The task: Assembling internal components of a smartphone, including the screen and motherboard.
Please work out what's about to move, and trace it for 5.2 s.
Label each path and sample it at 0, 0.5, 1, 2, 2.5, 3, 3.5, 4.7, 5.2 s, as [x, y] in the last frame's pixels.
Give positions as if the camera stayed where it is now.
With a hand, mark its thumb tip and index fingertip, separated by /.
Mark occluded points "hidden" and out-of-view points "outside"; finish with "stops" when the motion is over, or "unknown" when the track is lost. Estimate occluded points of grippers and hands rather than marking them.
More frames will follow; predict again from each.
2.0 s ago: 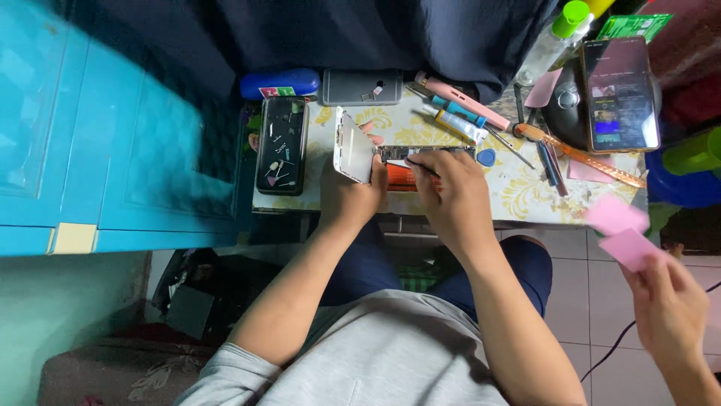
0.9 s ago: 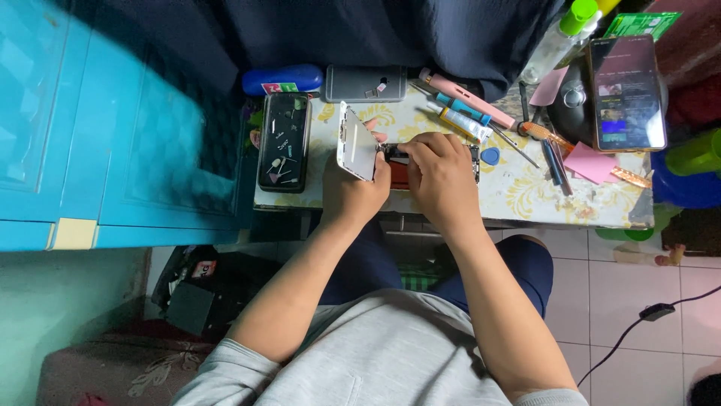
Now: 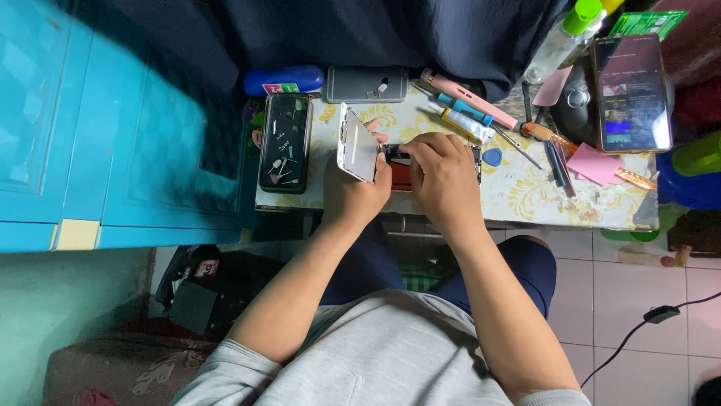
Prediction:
thin blue-tipped pry tool: [399, 156] [398, 155] [417, 148] [401, 162] stops
right hand: [416, 152]/[402, 150] [414, 152]/[402, 150] [409, 148]/[416, 145] [405, 178]/[406, 174] [405, 179]/[406, 175] [404, 178]/[406, 173] [420, 174]/[399, 152] [417, 169]/[419, 164] [412, 174]/[408, 170]

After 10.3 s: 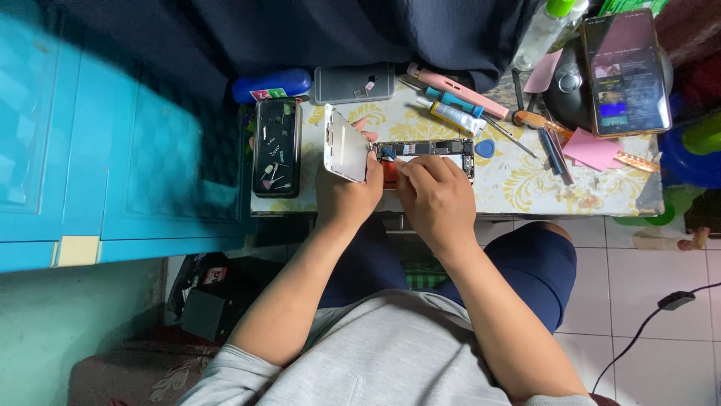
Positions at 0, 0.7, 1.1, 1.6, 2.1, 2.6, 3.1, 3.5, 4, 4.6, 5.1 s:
thin blue-tipped pry tool: [391, 158] [392, 158] [391, 156] [391, 158] [394, 156] [390, 159] [392, 156] [392, 156] [393, 158] [392, 157] [412, 162]
right hand: [400, 171]/[399, 168] [403, 171]/[401, 165] [398, 172]/[399, 170] [399, 172]/[399, 168] [400, 172]/[399, 168] [399, 170]/[401, 165] [405, 171]/[402, 167] [398, 169]/[399, 169] [401, 170]/[399, 167] [396, 168]/[401, 168] [405, 160]/[406, 153]

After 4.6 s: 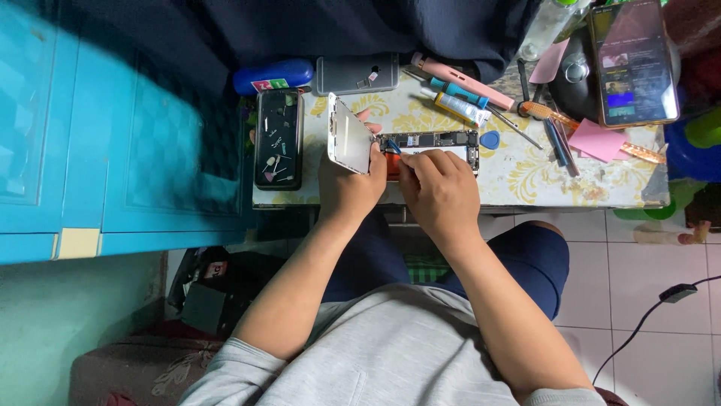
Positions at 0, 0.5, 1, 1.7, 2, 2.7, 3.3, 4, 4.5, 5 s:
thin blue-tipped pry tool: [397, 149] [416, 154] [393, 143] [403, 138] [392, 137] [410, 145] [389, 142] [394, 142] stops
left hand: [372, 145]/[370, 118] [373, 143]/[372, 122] [381, 137]/[367, 132] [367, 142]/[371, 131] [370, 140]/[370, 137] [367, 144]/[369, 121] [369, 144]/[370, 127] stops
right hand: [400, 160]/[406, 160] [409, 152]/[411, 145] [391, 144]/[393, 140] [398, 140]/[395, 137] [387, 141]/[393, 138] [408, 145]/[410, 141] [405, 139]/[411, 143] [415, 141]/[417, 145] [410, 149]/[413, 147] [406, 152]/[411, 149]

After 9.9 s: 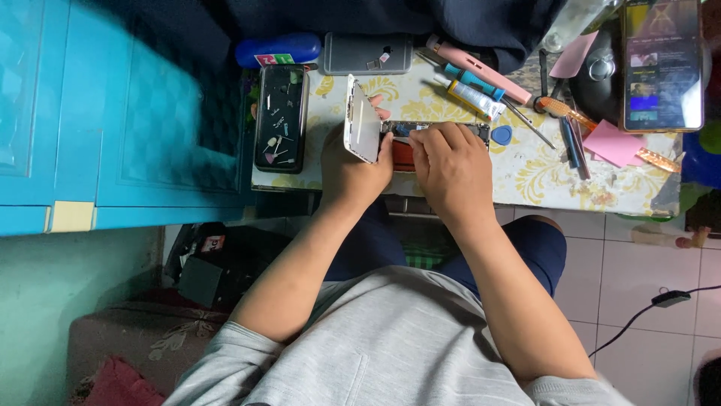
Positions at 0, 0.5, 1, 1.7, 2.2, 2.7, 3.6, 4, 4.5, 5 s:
thin blue-tipped pry tool: [404, 132] [401, 133] [410, 137] [422, 142] [407, 131] [401, 133] [412, 129] [405, 134] stops
left hand: [390, 133]/[388, 118] [390, 130]/[386, 118] [386, 129]/[373, 109] [389, 136]/[377, 105] [389, 135]/[380, 113] [386, 135]/[378, 112] [389, 137]/[381, 111] [393, 136]/[386, 117] stops
right hand: [412, 138]/[416, 138] [408, 140]/[415, 139] [395, 143]/[402, 144] [420, 139]/[419, 136] [420, 132]/[418, 137] [419, 134]/[412, 138] [422, 137]/[419, 141] [415, 140]/[415, 141] stops

